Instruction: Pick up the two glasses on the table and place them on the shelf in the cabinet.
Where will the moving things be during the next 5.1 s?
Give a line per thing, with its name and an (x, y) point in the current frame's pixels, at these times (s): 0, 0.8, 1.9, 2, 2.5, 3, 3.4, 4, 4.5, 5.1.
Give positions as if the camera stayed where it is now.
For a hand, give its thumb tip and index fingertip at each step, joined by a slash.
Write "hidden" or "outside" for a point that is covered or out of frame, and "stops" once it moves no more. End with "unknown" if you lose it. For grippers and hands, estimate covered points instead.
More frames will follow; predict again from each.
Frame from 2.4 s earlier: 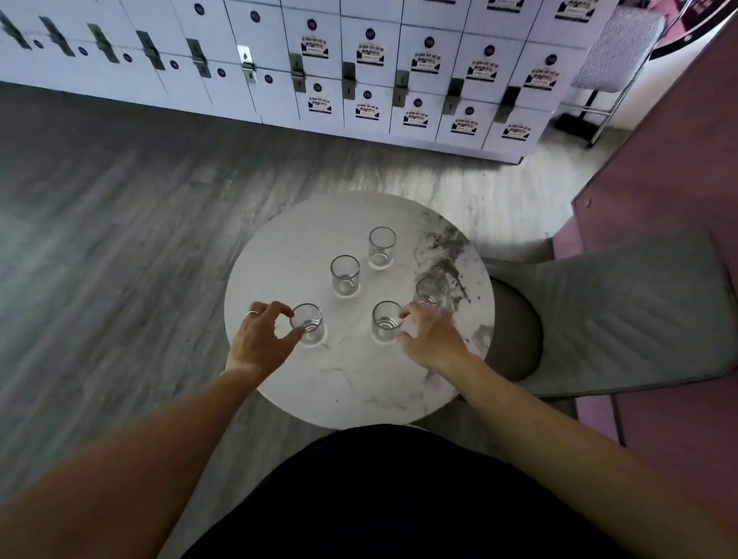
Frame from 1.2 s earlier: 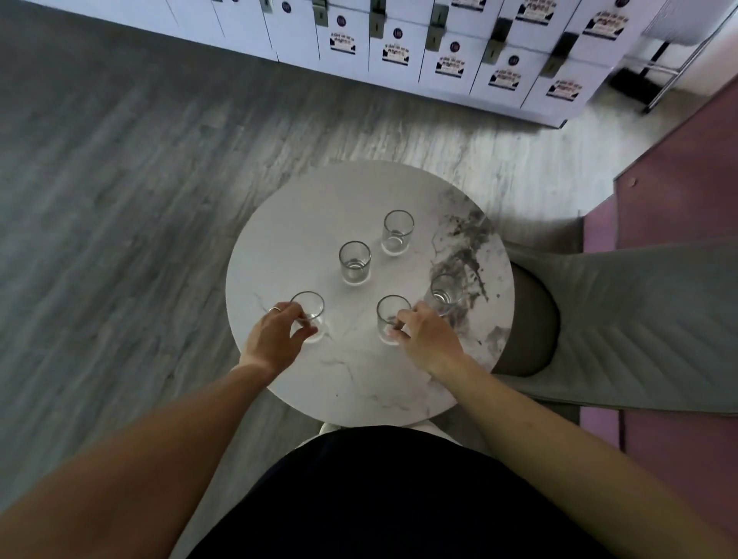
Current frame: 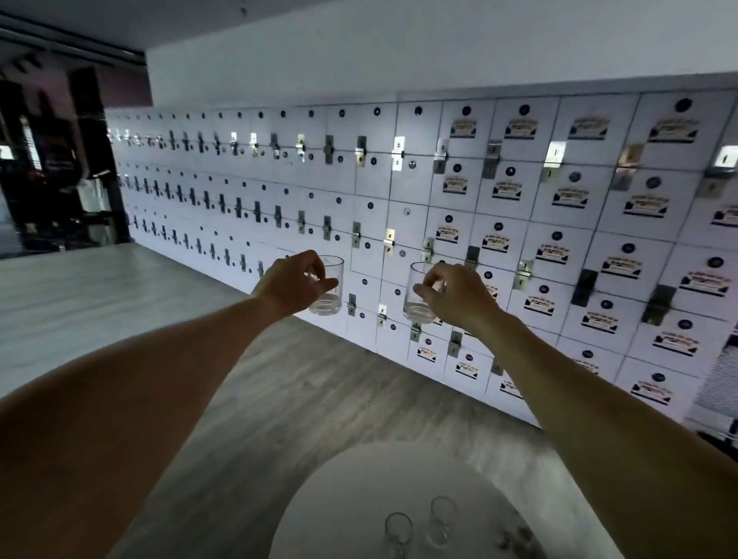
clear drinking glass: (325, 285) outside hidden hidden hidden hidden hidden hidden hidden hidden
clear drinking glass: (421, 292) (68, 391) hidden hidden hidden hidden hidden hidden hidden hidden
left hand: (336, 282)/(321, 281) outside unknown
right hand: (414, 288)/(421, 293) (56, 392)/(75, 388) unknown

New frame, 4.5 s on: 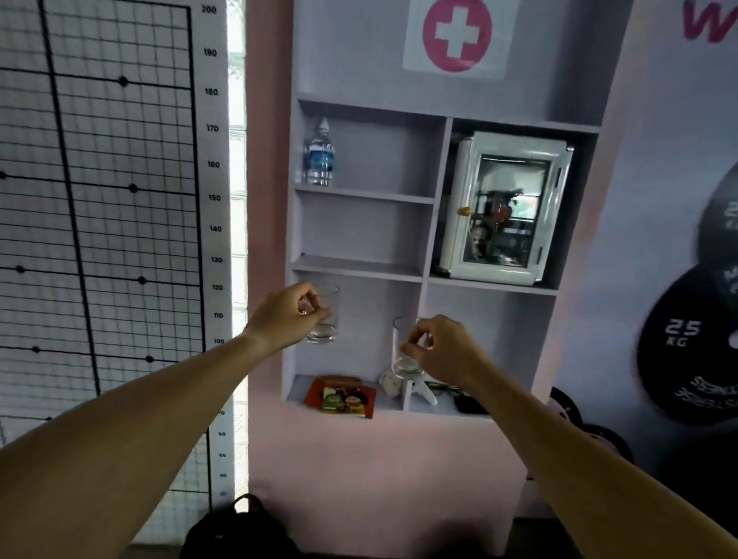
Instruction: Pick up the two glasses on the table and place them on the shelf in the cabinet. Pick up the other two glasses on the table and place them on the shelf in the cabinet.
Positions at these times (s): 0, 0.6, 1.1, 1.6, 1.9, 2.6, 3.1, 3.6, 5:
clear drinking glass: (323, 315) (300, 252) (304, 234) (306, 239) (307, 241) (300, 232) (309, 231) (309, 231) hidden
clear drinking glass: (408, 348) (348, 254) (335, 237) (327, 240) (325, 243) (318, 234) (326, 233) (326, 233) hidden
left hand: (332, 309)/(317, 309) (307, 246)/(297, 246) (309, 235)/(301, 233) (312, 236)/(304, 228) (305, 240)/(299, 229) (301, 245)/(302, 240) (298, 249)/(306, 247) (243, 307)/(237, 304) unknown
right hand: (401, 344)/(410, 347) (339, 252)/(346, 251) (329, 236)/(335, 237) (325, 236)/(331, 231) (321, 240)/(334, 231) (323, 242)/(319, 236) (327, 248)/(322, 247) (276, 283)/(270, 278) unknown

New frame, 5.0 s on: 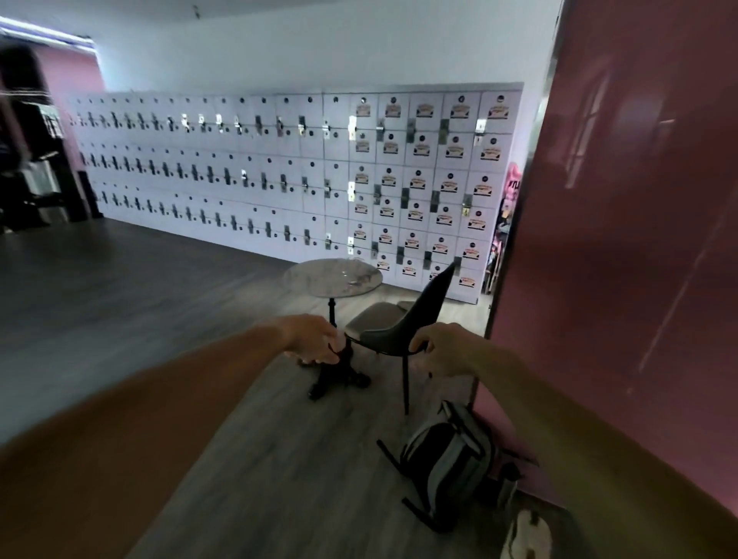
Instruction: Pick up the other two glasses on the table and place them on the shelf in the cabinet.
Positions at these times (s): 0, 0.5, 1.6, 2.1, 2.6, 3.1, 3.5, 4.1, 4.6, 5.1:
clear drinking glass: hidden hidden (308, 261) (308, 261) (308, 261) (309, 264) (307, 269) (320, 228) (367, 195) (425, 206)
clear drinking glass: hidden hidden (338, 285) (338, 285) (338, 285) (342, 294) (340, 299) (353, 248) (404, 215) (469, 232)
left hand: (337, 358)/(334, 349) (323, 276)/(321, 269) (292, 230)/(292, 227) (303, 217)/(302, 216) (305, 237)/(306, 234) (309, 255)/(308, 256) (309, 256)/(306, 257) (323, 218)/(319, 218) (366, 188)/(363, 187) (417, 199)/(415, 198)
right hand: (408, 361)/(407, 348) (378, 279)/(376, 273) (326, 227)/(326, 224) (331, 215)/(331, 213) (333, 240)/(333, 241) (331, 259)/(334, 261) (330, 260)/(333, 262) (340, 219)/(344, 221) (382, 191)/(386, 193) (423, 201)/(427, 205)

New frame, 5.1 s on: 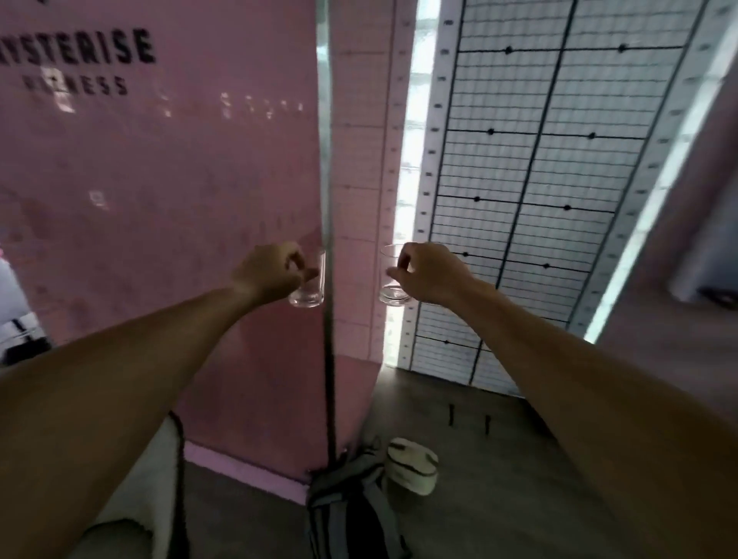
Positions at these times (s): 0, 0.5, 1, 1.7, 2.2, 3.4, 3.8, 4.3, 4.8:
clear drinking glass: (308, 278) (641, 317) outside outside outside outside outside outside outside
clear drinking glass: (397, 275) outside outside hidden outside outside outside outside outside
left hand: (315, 274)/(302, 274) (682, 318)/(653, 313) outside outside outside outside outside outside outside
right hand: (388, 271)/(400, 275) outside outside unknown

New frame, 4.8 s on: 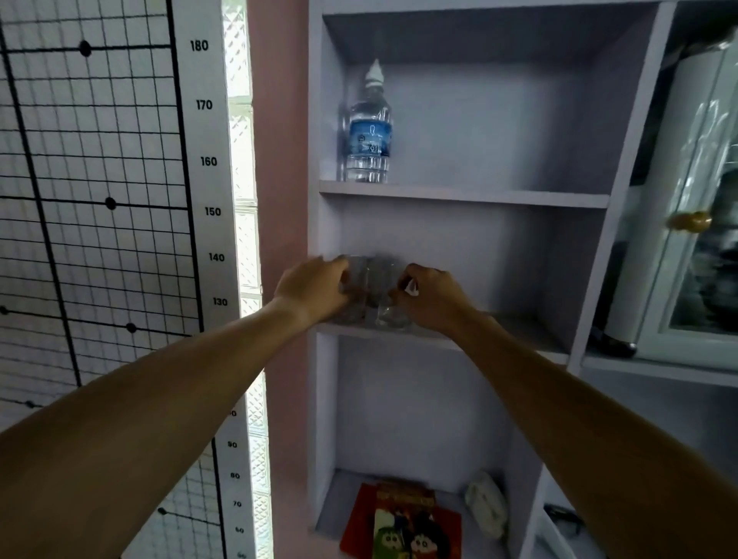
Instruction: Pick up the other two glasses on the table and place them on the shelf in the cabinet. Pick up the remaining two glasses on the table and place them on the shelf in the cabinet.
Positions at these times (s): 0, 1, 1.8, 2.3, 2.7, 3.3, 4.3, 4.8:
left hand: (356, 288)/(345, 278) (348, 317)/(343, 298) outside unknown
right hand: (392, 292)/(401, 286) (384, 318)/(382, 302) outside outside unknown

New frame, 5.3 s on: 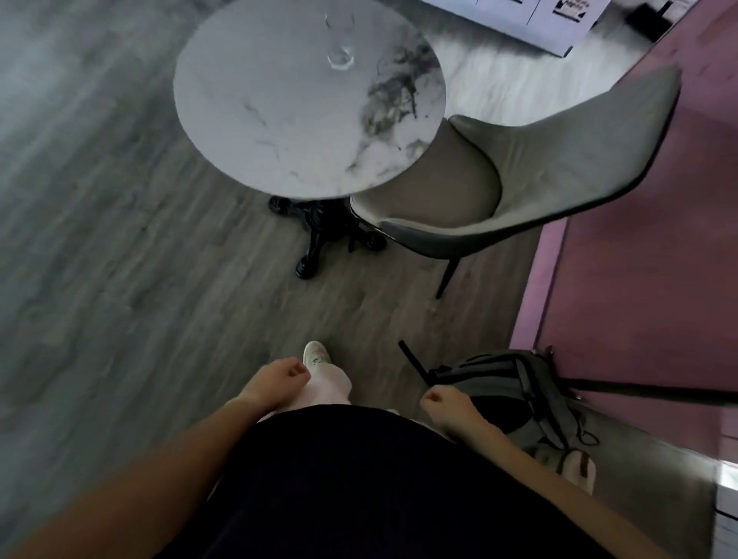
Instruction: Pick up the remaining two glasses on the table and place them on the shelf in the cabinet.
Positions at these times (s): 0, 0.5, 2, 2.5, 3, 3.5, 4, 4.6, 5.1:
clear drinking glass: (340, 40) (340, 40) (335, 21) outside outside outside hidden hidden hidden
left hand: (306, 374)/(304, 380) (278, 258)/(277, 263) (340, 20)/(327, 7) outside outside unknown
right hand: (422, 396)/(423, 408) (371, 267)/(369, 276) (347, 4)/(344, 7) outside outside unknown

